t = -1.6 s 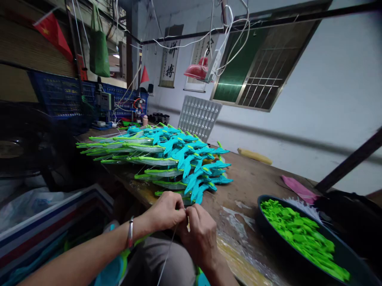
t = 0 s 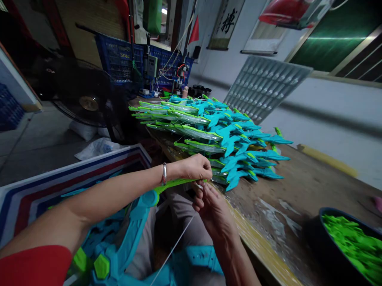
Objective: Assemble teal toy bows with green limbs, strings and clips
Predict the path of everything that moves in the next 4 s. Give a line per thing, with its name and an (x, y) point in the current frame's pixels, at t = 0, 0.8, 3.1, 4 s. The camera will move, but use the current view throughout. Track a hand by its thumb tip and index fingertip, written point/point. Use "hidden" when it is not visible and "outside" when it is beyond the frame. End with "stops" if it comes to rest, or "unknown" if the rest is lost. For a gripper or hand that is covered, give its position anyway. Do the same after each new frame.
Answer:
teal toy bow with green limbs: (122, 254) outside outside (264, 280)
white bow string: (176, 242) hidden outside (271, 258)
left hand: (207, 178)/(209, 180) (247, 215)/(232, 207) (214, 248)/(213, 232) (281, 259)/(279, 273)
right hand: (206, 183)/(200, 184) (241, 225)/(225, 214) outside/(281, 264) outside/(372, 283)

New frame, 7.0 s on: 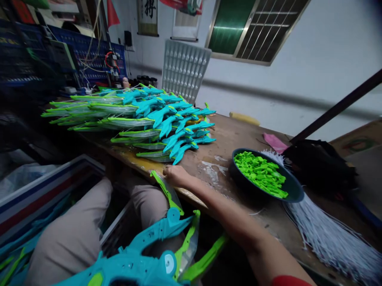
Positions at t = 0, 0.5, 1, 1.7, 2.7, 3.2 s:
teal toy bow with green limbs: hidden (184, 261) (202, 232) (214, 206) (215, 218) (212, 222)
white bow string: hidden hidden (216, 179) (227, 187) hidden hidden
right hand: (163, 179)/(164, 175) (171, 169)/(174, 168) (218, 180)/(218, 186) (234, 191)/(227, 192) stops

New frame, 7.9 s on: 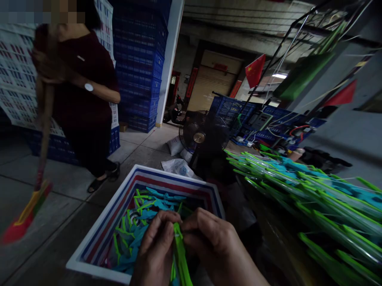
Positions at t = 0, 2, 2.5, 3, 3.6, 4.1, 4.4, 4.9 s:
teal toy bow with green limbs: (181, 262) hidden hidden (197, 258) (193, 263) (198, 266) (196, 257) (195, 239)

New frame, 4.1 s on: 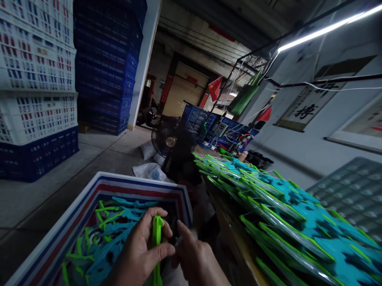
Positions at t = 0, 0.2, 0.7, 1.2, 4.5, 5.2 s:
teal toy bow with green limbs: (157, 262) (156, 255) (157, 238) (154, 246) (162, 253) (161, 254)
white bow string: hidden hidden hidden (168, 225) (173, 248) (169, 246)
left hand: (172, 243)/(165, 216) (173, 235)/(163, 220) (172, 230)/(165, 225) (151, 221)/(161, 219) (167, 229)/(168, 240) (168, 227)/(171, 235)
right hand: (176, 254)/(173, 224) (171, 262)/(168, 216) unknown

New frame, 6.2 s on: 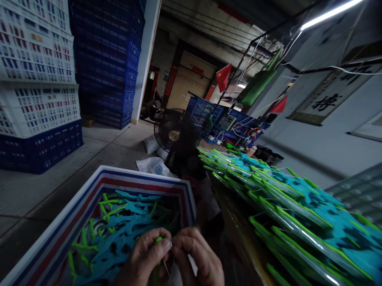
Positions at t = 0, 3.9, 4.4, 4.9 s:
teal toy bow with green limbs: (156, 274) outside hidden hidden
teal toy bow with green limbs: hidden outside (217, 199) (280, 219)
left hand: (169, 236)/(168, 253) outside (225, 210)/(220, 192) (305, 230)/(266, 199)

